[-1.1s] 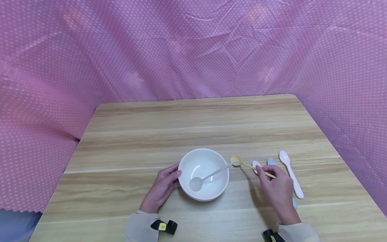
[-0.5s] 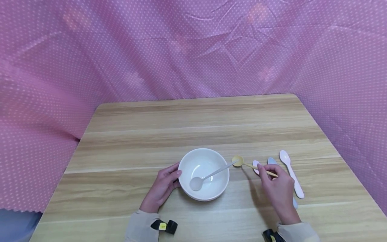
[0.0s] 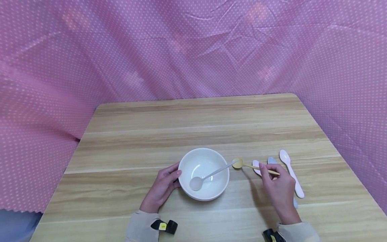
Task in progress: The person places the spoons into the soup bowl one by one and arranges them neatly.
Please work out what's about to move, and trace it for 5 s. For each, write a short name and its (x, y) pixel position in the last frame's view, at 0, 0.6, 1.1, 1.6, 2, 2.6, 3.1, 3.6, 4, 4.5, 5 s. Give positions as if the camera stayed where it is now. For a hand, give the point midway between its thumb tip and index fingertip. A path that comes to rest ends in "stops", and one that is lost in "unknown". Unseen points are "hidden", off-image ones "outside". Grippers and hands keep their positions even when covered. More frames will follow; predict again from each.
yellow long-handled spoon: (253, 167) (253, 170) (253, 172) (256, 172) (257, 172) (259, 173) (258, 173) (253, 173) (246, 174) (238, 175) (232, 176)
right hand: (260, 166) (263, 166) (264, 166) (266, 166) (269, 166) (270, 167) (271, 167) (266, 168) (259, 169) (251, 169) (244, 169)

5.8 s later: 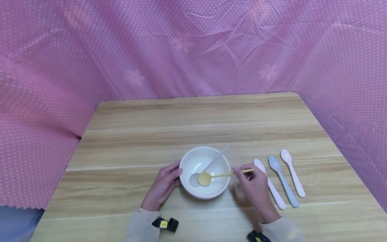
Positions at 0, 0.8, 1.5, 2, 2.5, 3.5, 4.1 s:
yellow long-handled spoon: (223, 175) (218, 176) (214, 176) stops
right hand: (233, 169) (229, 168) (228, 169) (236, 168) (243, 168) (254, 173) (260, 177)

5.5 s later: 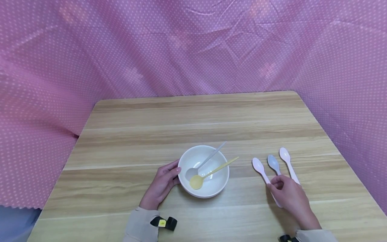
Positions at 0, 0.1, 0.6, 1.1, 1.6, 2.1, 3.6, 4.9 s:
pink plastic spoon: (267, 181) (267, 181) (267, 181) (267, 181) (266, 181) (265, 180) (258, 172) (239, 173)
right hand: (266, 184) (267, 184) (267, 186) (267, 186) (265, 187) (265, 187) (257, 179) (242, 180)

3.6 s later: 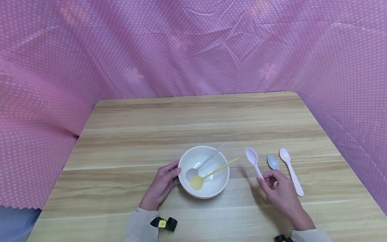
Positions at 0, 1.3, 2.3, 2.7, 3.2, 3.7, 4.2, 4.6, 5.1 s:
pink plastic spoon: (258, 172) (239, 173) (232, 172) (230, 171) (228, 171) (226, 170) (224, 170) (222, 170) (221, 170)
right hand: (257, 179) (242, 180) (237, 180) (236, 179) (234, 178) (232, 176) (229, 175) (228, 174) (226, 173)

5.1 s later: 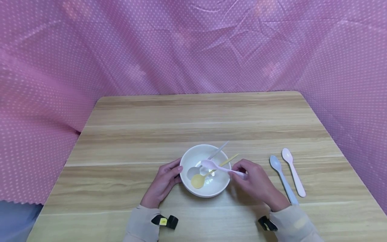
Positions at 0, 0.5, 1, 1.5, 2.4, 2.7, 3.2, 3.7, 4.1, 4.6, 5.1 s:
pink plastic spoon: (223, 170) (222, 170) (221, 171) (221, 172) (217, 171) (216, 171) (213, 173) stops
right hand: (228, 173) (227, 172) (227, 172) (227, 172) (222, 168) (222, 169) (221, 170) (223, 171) (228, 168) (236, 169) (244, 170)

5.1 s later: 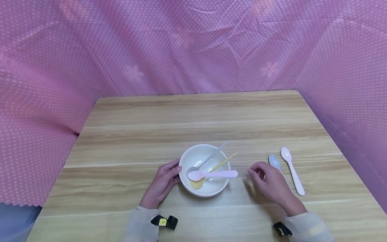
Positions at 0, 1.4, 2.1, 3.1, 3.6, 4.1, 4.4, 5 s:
right hand: (247, 171) (266, 174) (278, 172) (294, 180) (294, 182) stops

